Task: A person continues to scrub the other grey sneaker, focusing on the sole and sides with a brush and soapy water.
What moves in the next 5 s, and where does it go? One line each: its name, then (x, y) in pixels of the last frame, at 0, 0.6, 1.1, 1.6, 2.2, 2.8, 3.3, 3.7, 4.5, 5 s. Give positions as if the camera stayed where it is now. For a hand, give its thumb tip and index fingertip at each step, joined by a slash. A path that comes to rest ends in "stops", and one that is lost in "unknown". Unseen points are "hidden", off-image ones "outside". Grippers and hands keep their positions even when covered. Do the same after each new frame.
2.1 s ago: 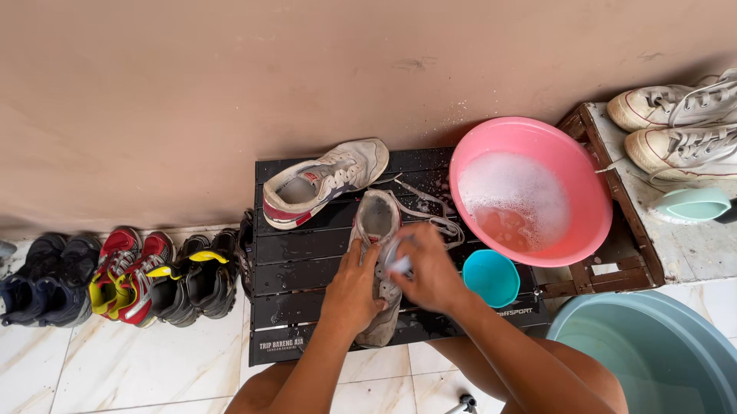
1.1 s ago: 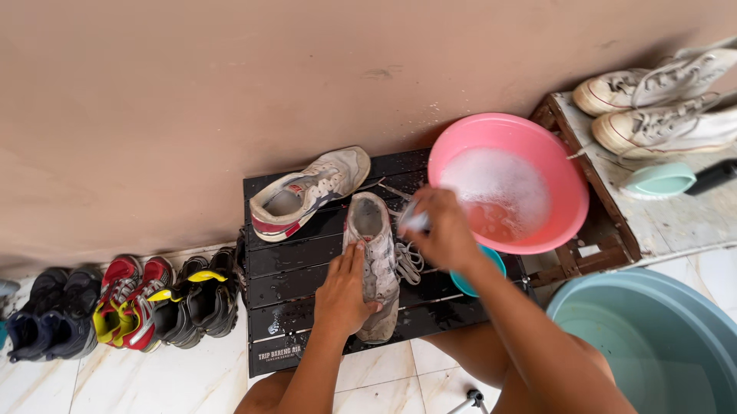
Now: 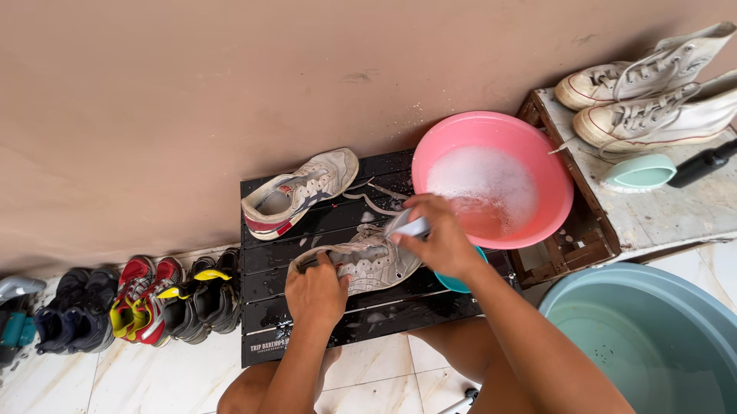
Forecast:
small pale blue scrub brush: (410, 229) (375, 269) (374, 265) (369, 271) (361, 286) (375, 265) (364, 281) (385, 243) (386, 252) (376, 266)
left hand: (349, 278)/(324, 263) (343, 279)/(327, 285) (350, 282)/(335, 239) (362, 305)/(348, 257) (362, 316)/(350, 260) (363, 312)/(348, 260) stops
right hand: (396, 239)/(411, 225) (369, 279)/(373, 267) (373, 277)/(378, 266) (363, 282)/(371, 269) (355, 300)/(360, 284) (369, 275)/(374, 260) (355, 296)/(362, 279) (372, 262)/(379, 249) (379, 261)/(386, 249) (368, 275)/(374, 265)

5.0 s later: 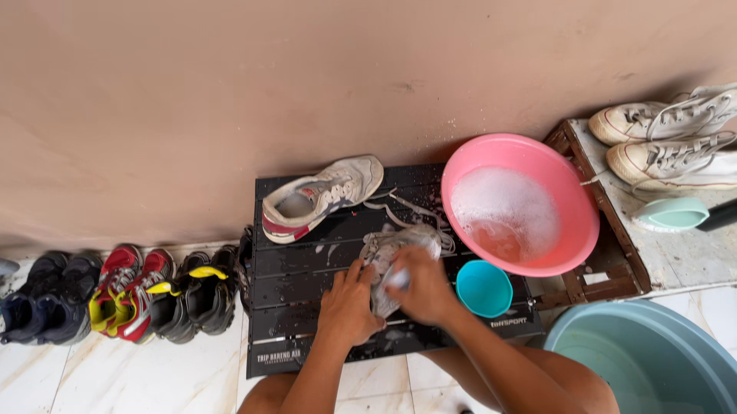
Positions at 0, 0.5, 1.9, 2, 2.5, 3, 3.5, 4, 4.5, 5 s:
small pale blue scrub brush: (396, 278) (386, 295) (391, 288) (410, 261) (401, 280) (385, 296) (400, 272) (407, 269) (468, 205) (464, 210)
left hand: (383, 324)/(371, 267) (383, 326)/(372, 269) (387, 321)/(366, 269) (388, 320)/(366, 268) (387, 318)/(367, 267) (385, 331)/(364, 269) (364, 284)/(363, 267) (354, 284)/(360, 266) (384, 287)/(367, 267) (382, 298)/(353, 252)
right hand: (387, 287)/(394, 277) (377, 312)/(387, 296) (388, 299)/(395, 285) (401, 272)/(409, 258) (394, 295)/(399, 280) (374, 314)/(385, 296) (390, 286)/(403, 275) (394, 283)/(409, 272) (452, 208)/(465, 201) (452, 210)/(471, 200)

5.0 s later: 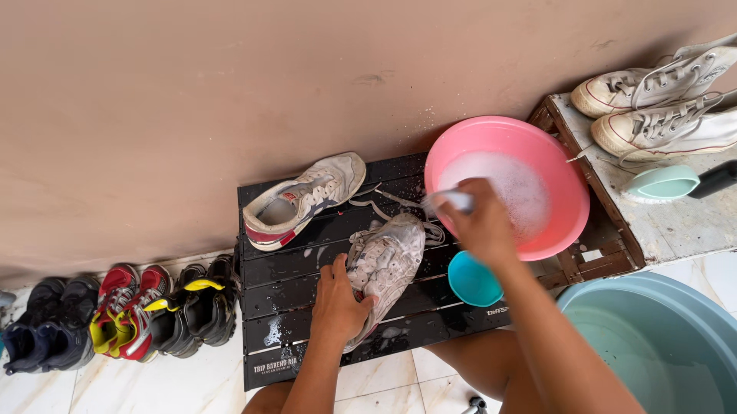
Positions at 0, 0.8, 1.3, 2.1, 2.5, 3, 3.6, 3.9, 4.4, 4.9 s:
small pale blue scrub brush: (450, 201) (382, 261) (393, 246) (397, 240) (374, 279) (373, 277) (378, 269) (381, 269) (375, 281) (391, 254)
left hand: (375, 298)/(343, 254) (391, 322)/(359, 266) (389, 317)/(359, 266) (380, 304)/(356, 262) (390, 326)/(359, 270) (378, 311)/(363, 270) (380, 312)/(358, 267) (384, 313)/(358, 267) (390, 337)/(352, 266) (389, 332)/(353, 266)
right hand: (438, 202)/(457, 190) (380, 280)/(385, 252) (391, 267)/(397, 235) (394, 260)/(398, 228) (374, 300)/(367, 272) (370, 300)/(372, 274) (374, 289)/(379, 257) (383, 284)/(385, 258) (370, 302)/(375, 272) (386, 272)/(400, 241)

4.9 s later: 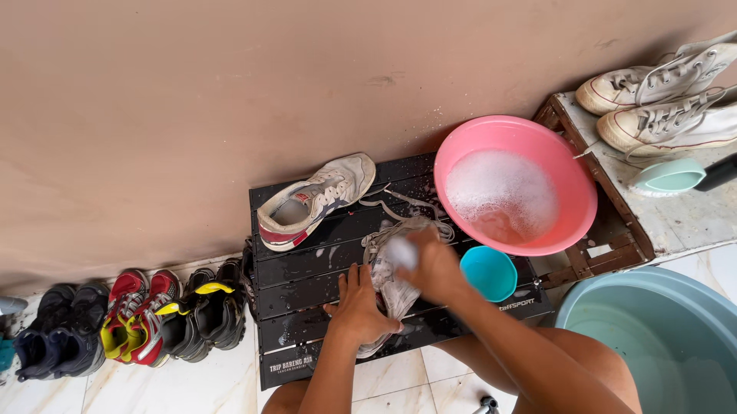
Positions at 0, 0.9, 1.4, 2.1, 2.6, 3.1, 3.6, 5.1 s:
small pale blue scrub brush: (401, 253) (389, 279) (406, 247) (395, 251) (389, 284) (390, 275) (398, 262) (406, 255)
left hand: (402, 329)/(364, 265) (403, 330)/(369, 270) (400, 325)/(366, 267) (400, 323)/(364, 269) (396, 320)/(362, 272) (388, 316)/(357, 266) (368, 352)/(367, 286) (371, 319)/(367, 260)
right hand: (397, 270)/(410, 240) (391, 302)/(393, 270) (403, 264)/(415, 235) (392, 266)/(401, 238) (391, 308)/(388, 272) (392, 298)/(394, 266) (399, 282)/(400, 255) (406, 269)/(408, 245)

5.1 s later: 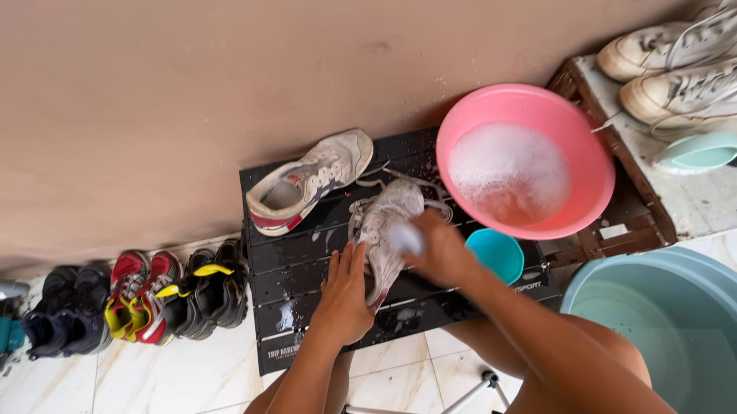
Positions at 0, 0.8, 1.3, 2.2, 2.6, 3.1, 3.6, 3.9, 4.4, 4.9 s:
small pale blue scrub brush: (404, 238) (387, 266) (410, 227) (411, 222) (384, 273) (409, 222) (396, 255) (390, 263) (404, 236) (494, 185)
left hand: (369, 305)/(363, 245) (378, 301)/(367, 257) (378, 308)/(364, 255) (385, 307)/(363, 254) (380, 308)/(360, 257) (383, 306)/(362, 256) (376, 312)/(363, 247) (372, 308)/(357, 246) (378, 301)/(368, 282) (372, 288)/(366, 279)
right hand: (404, 253)/(407, 227) (382, 292)/(389, 259) (402, 244)/(415, 215) (403, 237)/(415, 210) (379, 301)/(382, 261) (406, 239)/(418, 208) (396, 270)/(396, 239) (390, 281)/(389, 250) (400, 256)/(407, 224) (494, 202)/(503, 177)

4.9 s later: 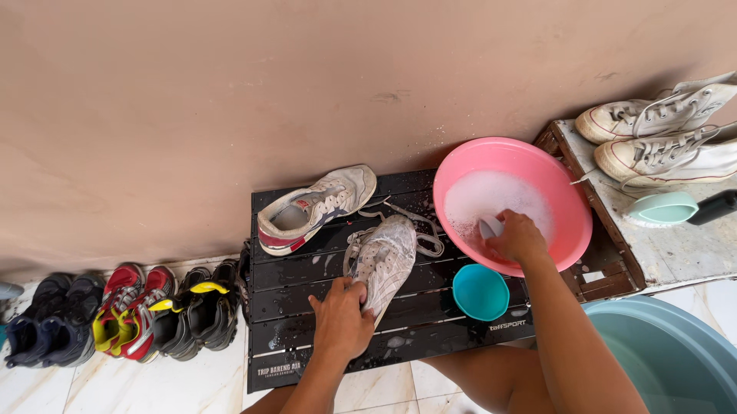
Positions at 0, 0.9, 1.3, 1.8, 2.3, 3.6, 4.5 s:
small pale blue scrub brush: (489, 228) (388, 276) (402, 264) (393, 266) (376, 312) (394, 273) (400, 276)
left hand: (369, 314)/(364, 305) (365, 322)/(362, 276) (367, 317)/(364, 281) (356, 314)/(356, 269) (370, 337)/(355, 268) stops
right hand: (489, 244)/(498, 221) (382, 287)/(389, 246) (426, 279)/(399, 248) (418, 279)/(388, 250) (360, 328)/(362, 302) (381, 280)/(384, 265) (387, 283)/(396, 276)

